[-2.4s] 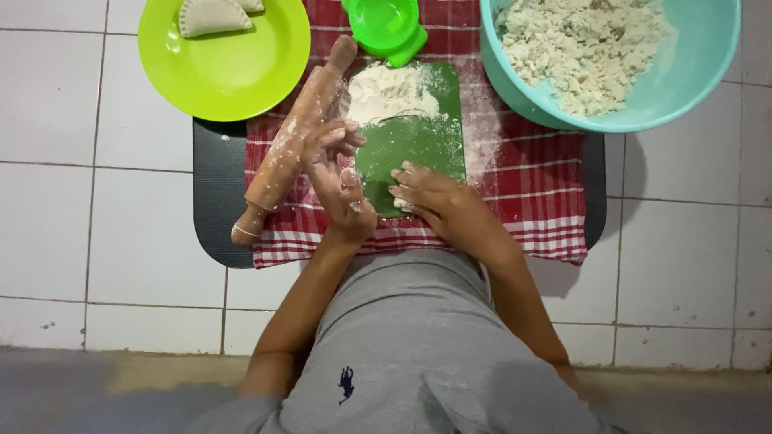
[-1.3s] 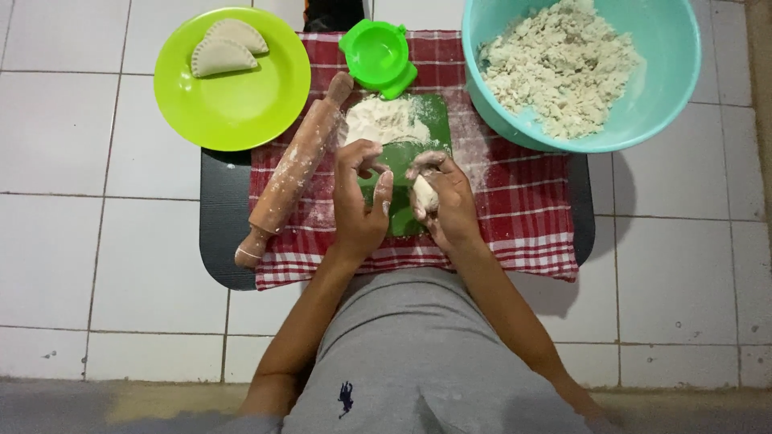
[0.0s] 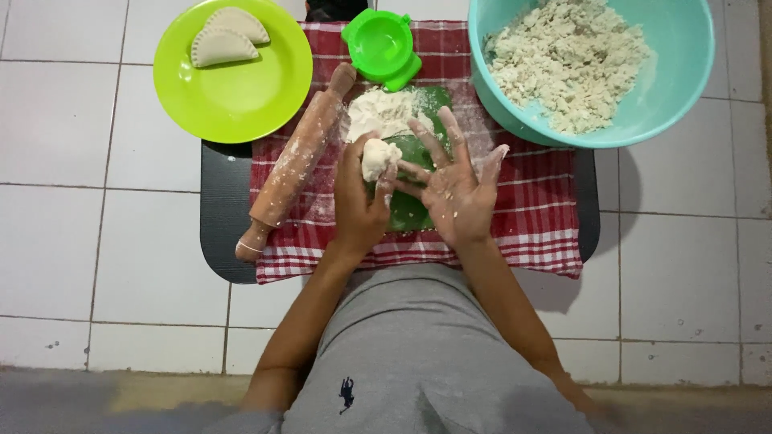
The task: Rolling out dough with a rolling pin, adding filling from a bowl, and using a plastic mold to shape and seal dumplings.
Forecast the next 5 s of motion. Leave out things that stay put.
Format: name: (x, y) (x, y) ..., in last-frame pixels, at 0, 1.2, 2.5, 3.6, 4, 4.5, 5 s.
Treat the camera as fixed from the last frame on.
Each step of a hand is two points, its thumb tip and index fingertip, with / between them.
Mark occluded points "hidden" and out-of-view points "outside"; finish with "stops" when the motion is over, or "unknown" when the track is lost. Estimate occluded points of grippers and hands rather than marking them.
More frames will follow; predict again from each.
small white dough ball: (379, 158) (422, 183) (377, 184) (432, 191) (445, 196) (413, 166) (438, 194)
left hand: (392, 167)/(380, 132) (445, 200)/(427, 140) (399, 177)/(399, 184) (427, 197)/(433, 153) (400, 192)/(383, 132) (425, 193)/(420, 150) (429, 202)/(441, 175)
right hand: (509, 151)/(445, 109) (489, 142)/(428, 124) (477, 159)/(431, 121) (459, 144)/(420, 135) (456, 153)/(448, 203) (484, 143)/(410, 123) (474, 140)/(411, 126)

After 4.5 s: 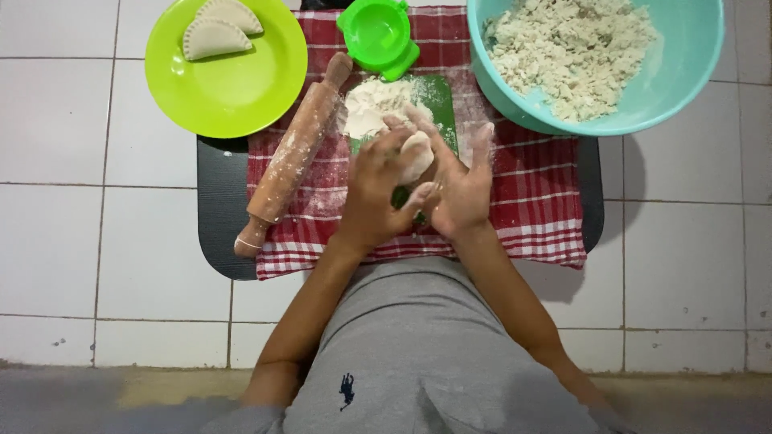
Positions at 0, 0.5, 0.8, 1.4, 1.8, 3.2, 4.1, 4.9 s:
small white dough ball: (415, 157) (441, 185) (435, 185) (438, 193) (429, 179) (388, 179) (428, 173) (418, 155)
left hand: (428, 184)/(423, 140) (432, 193)/(444, 165) (423, 204)/(436, 159) (448, 211)/(444, 156) (442, 201)/(440, 145) (399, 169)/(404, 182) (436, 205)/(429, 122) (432, 172)/(429, 126)
right hand: (488, 131)/(411, 111) (478, 128)/(413, 115) (458, 138)/(429, 142) (461, 143)/(450, 139) (454, 151)/(439, 123) (419, 166)/(408, 174) (441, 144)/(426, 160) (457, 149)/(418, 145)

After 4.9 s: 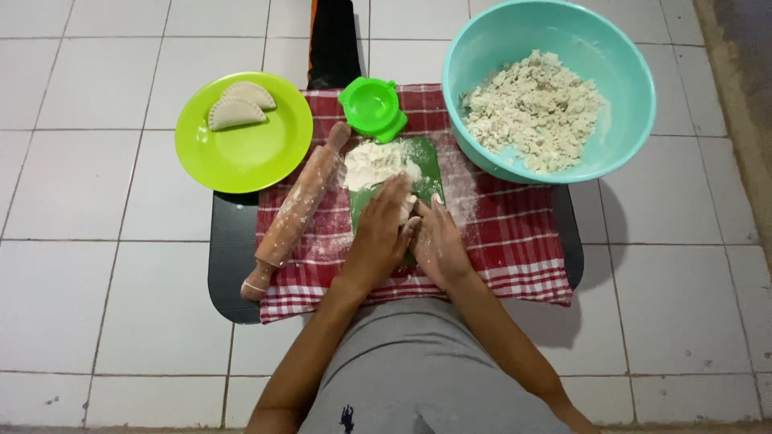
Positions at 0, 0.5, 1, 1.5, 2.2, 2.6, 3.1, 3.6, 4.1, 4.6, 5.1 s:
small white dough ball: (408, 207) (402, 219) (408, 218) (408, 210) (414, 215) (409, 214) (401, 211) (402, 209) (401, 216) (396, 217) (396, 220)
left hand: (420, 220)/(415, 182) (401, 223)/(409, 200) (416, 224)/(417, 193) (410, 229)/(397, 175) (425, 237)/(411, 183) (416, 227)/(405, 188) (391, 216)/(398, 196) (398, 214)/(399, 183) (413, 224)/(401, 189) (391, 218)/(395, 192) (397, 220)/(402, 194)
right hand: (441, 201)/(407, 199) (429, 210)/(411, 213) (417, 214)/(403, 219) (429, 194)/(409, 195) (423, 205)/(408, 199) (420, 209)/(407, 201) (428, 200)/(398, 201) (427, 205)/(405, 202) (407, 218)/(406, 202) (410, 217)/(398, 196) (402, 216)/(391, 202)

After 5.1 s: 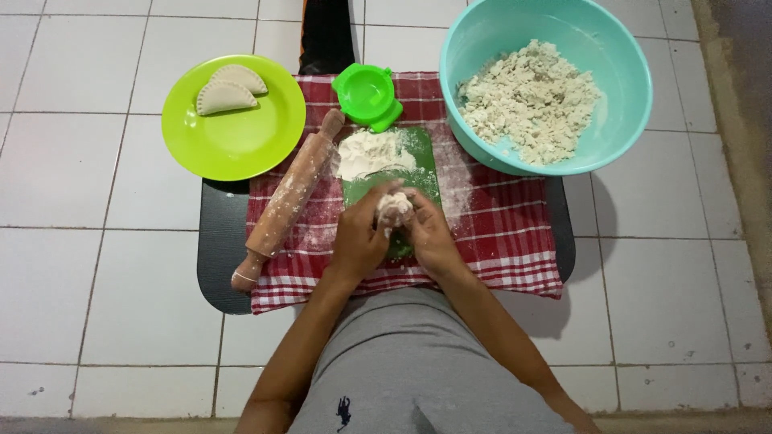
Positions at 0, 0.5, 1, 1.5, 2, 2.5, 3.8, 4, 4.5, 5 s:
small white dough ball: (394, 209) (396, 199) (392, 201) (392, 202) (389, 200) (393, 192) (386, 192) (409, 196) (405, 185) (403, 184)
left hand: (396, 207)/(401, 182) (395, 208)/(389, 171) (392, 197)/(394, 174) (392, 199)/(394, 175) (385, 198)/(384, 167) (402, 213)/(383, 167) (374, 195)/(396, 174) (408, 213)/(422, 183) (388, 167)/(395, 145) (384, 168)/(401, 151)
right hand: (400, 205)/(388, 191) (421, 192)/(401, 187) (413, 201)/(398, 183) (403, 203)/(394, 183) (404, 200)/(395, 180) (416, 199)/(404, 178) (429, 188)/(400, 181) (436, 178)/(402, 182) (400, 155)/(383, 162) (394, 162)/(381, 168)

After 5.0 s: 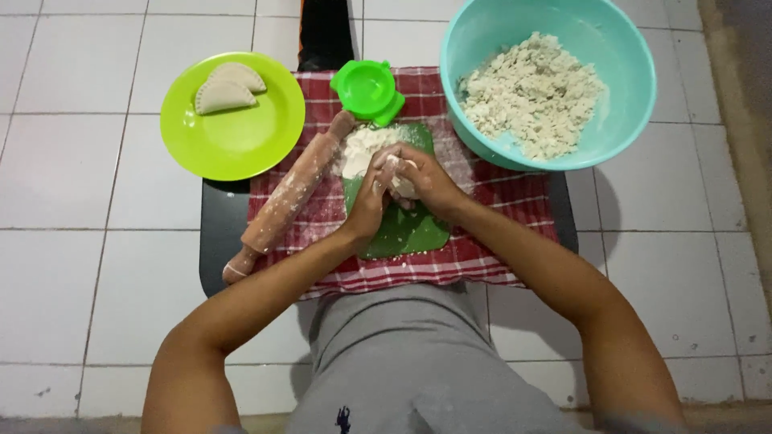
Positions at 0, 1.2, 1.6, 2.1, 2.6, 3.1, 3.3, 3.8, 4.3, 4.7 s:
left hand: (382, 164)/(399, 146) (387, 171)/(399, 152) (382, 164)/(399, 153) (385, 163)/(400, 152) (385, 161)/(402, 152) (382, 162)/(398, 151) (381, 160)/(396, 149) (383, 160)/(397, 149) (374, 150)/(402, 150) (378, 150)/(400, 143)
right hand: (392, 158)/(380, 164) (405, 156)/(383, 157) (386, 170)/(376, 180) (389, 165)/(380, 175) (390, 163)/(380, 174) (398, 152)/(381, 168) (401, 151)/(382, 164) (401, 153)/(380, 161) (391, 170)/(375, 168) (402, 163)/(376, 157)

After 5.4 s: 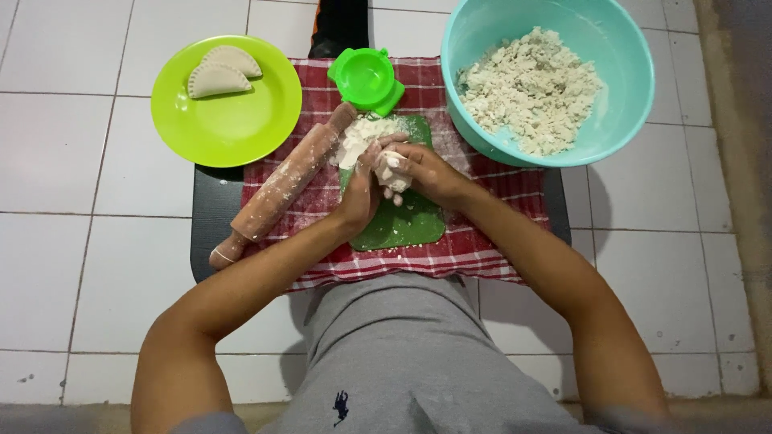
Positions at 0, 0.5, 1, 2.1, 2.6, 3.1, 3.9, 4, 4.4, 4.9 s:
left hand: (369, 142)/(403, 135) (371, 141)/(402, 136) (372, 146)/(402, 139) (375, 146)/(394, 129) (382, 153)/(390, 134) (396, 162)/(394, 136) (381, 155)/(394, 152) (387, 154)/(398, 147) (373, 161)/(386, 169) (367, 142)/(385, 119)
right hand: (392, 158)/(378, 166) (388, 162)/(379, 168) (387, 166)/(379, 173) (388, 166)/(373, 149) (397, 158)/(375, 148) (412, 141)/(378, 150) (394, 151)/(373, 146) (391, 158)/(374, 147) (395, 172)/(373, 137) (391, 168)/(372, 152)

